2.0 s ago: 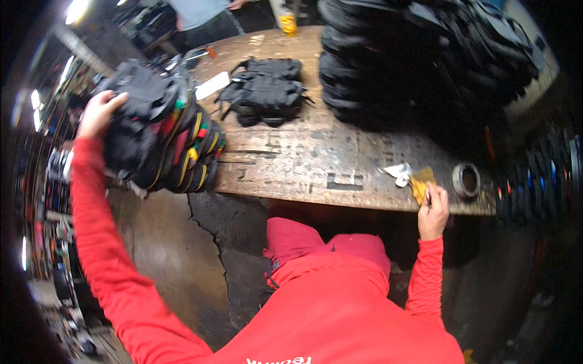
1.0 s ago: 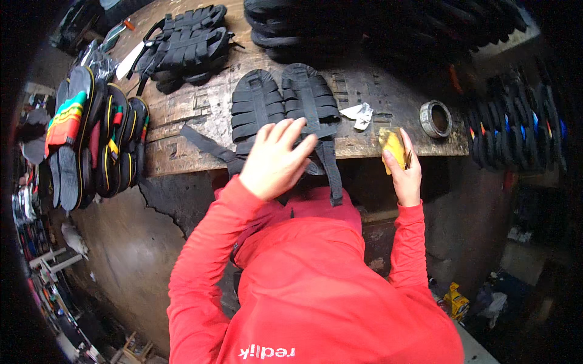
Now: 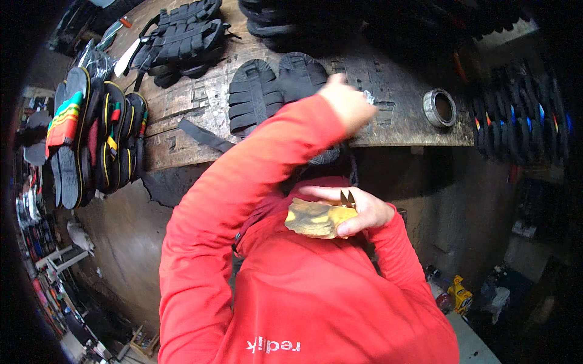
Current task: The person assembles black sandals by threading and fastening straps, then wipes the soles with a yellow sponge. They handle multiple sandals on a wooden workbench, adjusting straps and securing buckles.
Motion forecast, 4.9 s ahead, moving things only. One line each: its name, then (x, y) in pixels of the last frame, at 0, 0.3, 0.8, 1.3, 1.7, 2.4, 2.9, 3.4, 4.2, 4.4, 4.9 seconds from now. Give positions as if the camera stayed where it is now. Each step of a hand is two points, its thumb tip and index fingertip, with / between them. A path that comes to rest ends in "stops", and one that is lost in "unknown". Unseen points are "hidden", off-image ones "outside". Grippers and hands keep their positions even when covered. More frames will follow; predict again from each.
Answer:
black strapped sandal: (254, 105) (254, 105) (252, 103) (257, 115) (257, 115) (257, 115) (257, 117) (257, 116) (256, 116) (257, 116) (260, 112)
black strapped sandal: (306, 91) (312, 97) (311, 105) stops
yellow sponge: (319, 219) (384, 157) (344, 121) (360, 166) (376, 86) (364, 186) hidden hidden hidden hidden hidden
small black thread snips: (347, 200) hidden hidden hidden hidden (386, 149) hidden hidden (327, 176) (323, 199) (296, 147)
left hand: (350, 120)/(365, 111) (328, 130)/(336, 110) (301, 136)/(310, 121) (206, 108)/(208, 88) (290, 183)/(297, 171) (260, 161)/(257, 160) (265, 168)/(262, 167) (269, 169)/(266, 168) (218, 143)/(211, 149) (231, 138)/(226, 132) (263, 167)/(260, 154)
right hand: (339, 231)/(304, 189) (414, 153)/(372, 141) (338, 138)/(349, 107) (358, 175)/(352, 146) (367, 100)/(381, 74) (377, 143)/(382, 132) (297, 169)/(295, 158) (287, 171)/(288, 164) (311, 173)/(315, 167) (297, 179)/(292, 165) (285, 162)/(281, 147)

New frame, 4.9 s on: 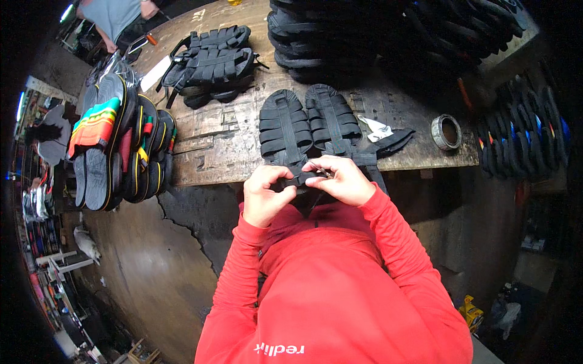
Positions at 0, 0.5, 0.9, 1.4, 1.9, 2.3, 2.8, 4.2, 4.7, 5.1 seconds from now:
black strapped sandal: (286, 138) (294, 181) (280, 145) (279, 141) (288, 142) (286, 142) (291, 139) (286, 143) (302, 147) (299, 159)
small black thread snips: (321, 171) (271, 98) (317, 152) (300, 154) (324, 144) (320, 145) hidden hidden hidden hidden
left hand: (290, 189)/(288, 177) (245, 128)/(247, 93) (157, 118)/(144, 120) (262, 148)/(262, 146) (282, 162)/(282, 151) (281, 164)/(287, 153) (278, 157)/(276, 137) (265, 142)/(266, 134) (287, 112)/(287, 108) (289, 114)/(291, 107)
right hand: (310, 184)/(307, 171) (249, 99)/(223, 106) (301, 151)/(297, 145) (285, 161)/(282, 158) (310, 141)/(308, 149) (303, 143)/(302, 149) (286, 152)/(295, 140) (302, 129)/(299, 124) (319, 134)/(319, 130) (319, 145)/(316, 137)

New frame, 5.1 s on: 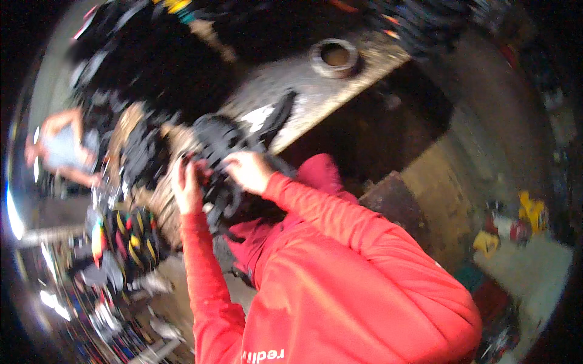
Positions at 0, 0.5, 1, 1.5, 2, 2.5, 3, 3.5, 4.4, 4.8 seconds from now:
black strapped sandal: (214, 187) (211, 188) (221, 188) (210, 177) stops
small black thread snips: hidden (235, 163) hidden hidden hidden (251, 170) (254, 158) (246, 171) hidden hidden
left hand: (187, 162)/(190, 154) (181, 169)/(184, 165) (171, 157)/(168, 146) (233, 185)/(235, 177) (235, 189)/(238, 179) (235, 174)/(223, 159) (235, 180)/(231, 168) (237, 177)/(234, 172) (232, 183)/(216, 164) (232, 182)/(225, 171)
right hand: (227, 165)/(224, 159) (226, 176)/(224, 170) (236, 201)/(227, 182) (248, 177)/(244, 174) (238, 185)/(237, 168) (248, 176)/(245, 167) (248, 172)/(244, 167) (241, 180)/(246, 173) (242, 170)/(248, 171) (238, 172)/(244, 174)

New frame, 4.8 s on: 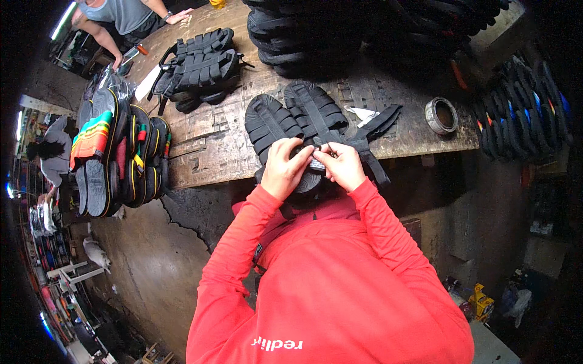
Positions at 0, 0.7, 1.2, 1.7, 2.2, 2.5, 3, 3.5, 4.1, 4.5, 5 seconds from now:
black strapped sandal: (277, 136) (277, 137) (278, 136) (277, 137) (266, 139) (266, 137) (271, 142) (296, 125) (290, 110) (279, 122) (284, 119)
small black thread snips: hidden hidden (327, 156) (313, 162) (299, 168) (300, 169) hidden hidden hidden hidden hidden
left hand: (305, 158)/(308, 145) (298, 162)/(307, 147) (307, 163)/(310, 148) (301, 163)/(299, 154) (284, 171)/(276, 150) (284, 171)/(282, 162) (292, 163)/(283, 143) (288, 141)/(279, 128) (312, 147)/(303, 122) (298, 149)/(281, 130) (309, 148)/(304, 140)
right hand: (314, 153)/(317, 157) (317, 161)/(316, 157) (321, 156)/(318, 142) (310, 144)/(316, 161) (291, 161)/(288, 178) (290, 165)/(292, 182) (299, 163)/(306, 175) (359, 155)/(361, 158) (347, 95)/(347, 104) (371, 96)/(363, 98) (333, 112)/(332, 109)

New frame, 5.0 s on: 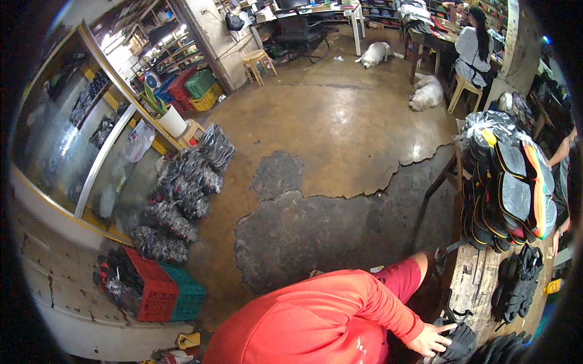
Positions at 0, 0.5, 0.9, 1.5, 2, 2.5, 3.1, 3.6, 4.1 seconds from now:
left hand: (424, 353)/(430, 351) (438, 343)/(446, 338) (420, 345)/(439, 357) (413, 342)/(432, 355) (432, 336)/(439, 334) (444, 333)/(441, 333) (445, 331)/(441, 331) (434, 330)/(445, 335) (439, 339)/(443, 340)
right hand: outside outside outside/(455, 362) outside outside (431, 346)/(427, 344) (436, 345)/(431, 342) (424, 350)/(437, 348) (440, 347)/(449, 347)

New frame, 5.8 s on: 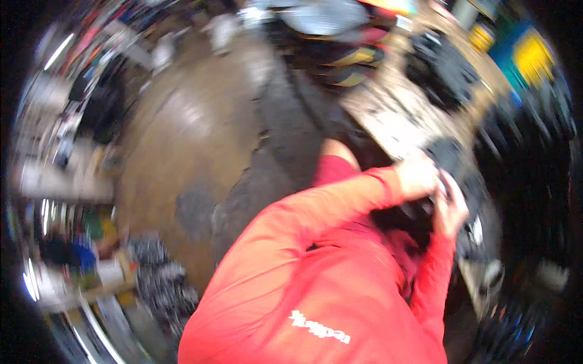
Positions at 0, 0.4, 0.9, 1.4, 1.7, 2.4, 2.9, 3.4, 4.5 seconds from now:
black strapped sandal: (437, 168) (428, 172) (427, 173) (431, 174) (431, 174) (429, 171) (428, 172) (429, 171) (429, 165)
left hand: (429, 188)/(427, 186) (397, 145)/(406, 138) (382, 164)/(385, 157) (403, 162)/(412, 149) (403, 162)/(406, 155) (404, 161)/(400, 158) (385, 165)/(375, 164) (415, 177)/(432, 175) (394, 191)/(403, 174)
right hand: (437, 188)/(438, 175) (425, 169)/(427, 164) (423, 169)/(425, 157) (423, 169)/(425, 160) (423, 169)/(426, 159) (420, 170)/(422, 158) (417, 174)/(415, 167) (416, 197)/(440, 190) (409, 176)/(412, 167)

